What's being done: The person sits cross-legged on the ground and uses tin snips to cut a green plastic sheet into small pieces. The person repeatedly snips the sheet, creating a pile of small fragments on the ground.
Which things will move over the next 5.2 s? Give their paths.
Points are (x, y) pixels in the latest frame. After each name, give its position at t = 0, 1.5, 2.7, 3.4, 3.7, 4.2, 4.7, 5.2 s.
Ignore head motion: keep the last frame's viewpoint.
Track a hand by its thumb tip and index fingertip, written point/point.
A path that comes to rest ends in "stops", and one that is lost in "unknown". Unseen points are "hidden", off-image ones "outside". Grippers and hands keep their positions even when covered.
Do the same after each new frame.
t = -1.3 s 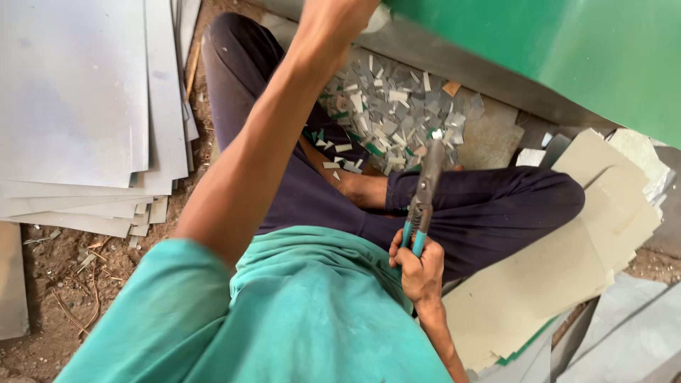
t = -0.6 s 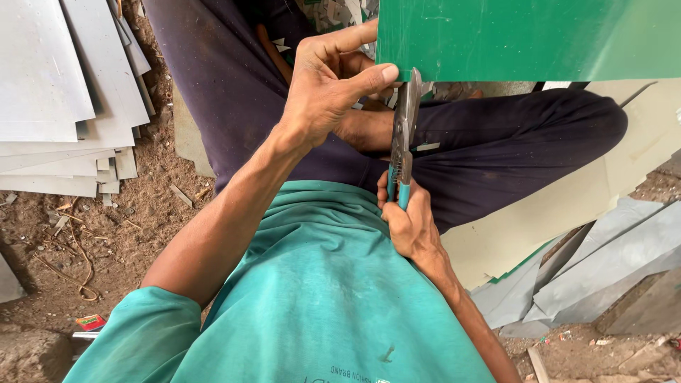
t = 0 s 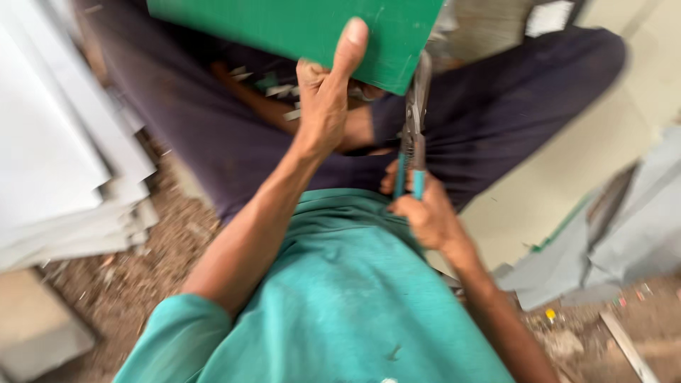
tin snips with teal handles: (414, 133) (453, 127) (371, 96) (396, 87) (441, 143) (362, 104) (390, 154) (402, 138)
green sheet with beige back: (303, 32) (302, 1) outside outside outside (466, 7) outside outside
left hand: (350, 39)/(358, 67) (384, 26)/(393, 28) (274, 50)/(266, 40) (298, 58)/outside (267, 21)/(259, 3) (315, 37)/(304, 20) (334, 12)/outside (677, 336)/outside
right hand: (400, 197)/(387, 169) (417, 194)/(408, 171) (401, 172)/(380, 145) (422, 146)/(414, 137) (444, 203)/(431, 182) (372, 172)/(359, 149) (401, 206)/(398, 204) (388, 195)/(384, 195)

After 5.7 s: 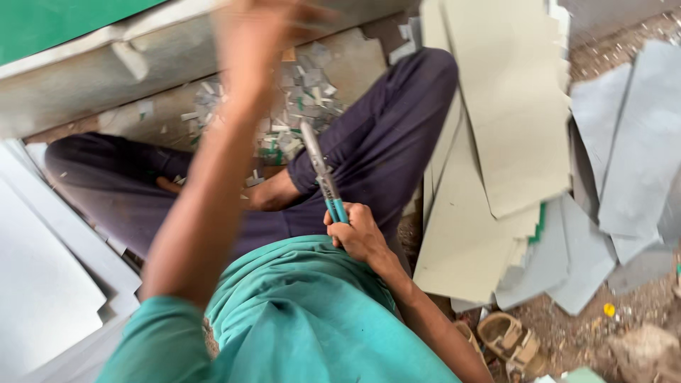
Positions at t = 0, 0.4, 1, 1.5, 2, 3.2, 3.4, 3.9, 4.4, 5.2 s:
tin snips with teal handles: (323, 176) (336, 162) (299, 180) (273, 157) (280, 174) (326, 163) (341, 172) (327, 160) (337, 158) (252, 178)
green sheet with beige back: (64, 23) outside (179, 55) (169, 82) (215, 105) (155, 146) (160, 136) (220, 125) (224, 134) (153, 156)
left hand: outside (42, 42)/(29, 51) (162, 132)/(150, 108) (176, 135)/(157, 108) (168, 135)/(192, 157) (254, 122)/(254, 127) (267, 120)/(262, 119) (286, 115)/(299, 112) (291, 118)/(306, 113) (183, 185)/(162, 168)
right hand: (334, 228)/(332, 228) (349, 210)/(341, 212) (323, 226)/(317, 218) (295, 207)/(289, 198) (305, 209)/(307, 203) (347, 199)/(350, 193) (347, 217)/(348, 218) (316, 222)/(307, 207) (327, 219)/(321, 215) (285, 213)/(278, 201)

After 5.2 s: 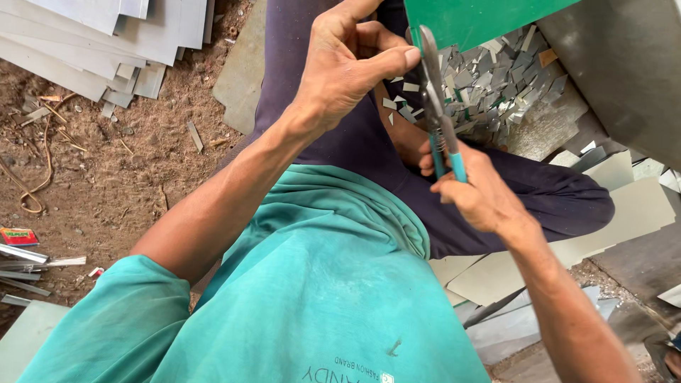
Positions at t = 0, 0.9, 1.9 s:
tin snips with teal handles: (438, 112) (465, 183) (446, 172)
green sheet with beige back: (479, 19) (594, 108) (644, 57)
left hand: (409, 55)/outside (464, 18)/(456, 34) outside
right hand: (443, 186)/(426, 153) (452, 249)/(442, 219) (432, 219)/(428, 215)

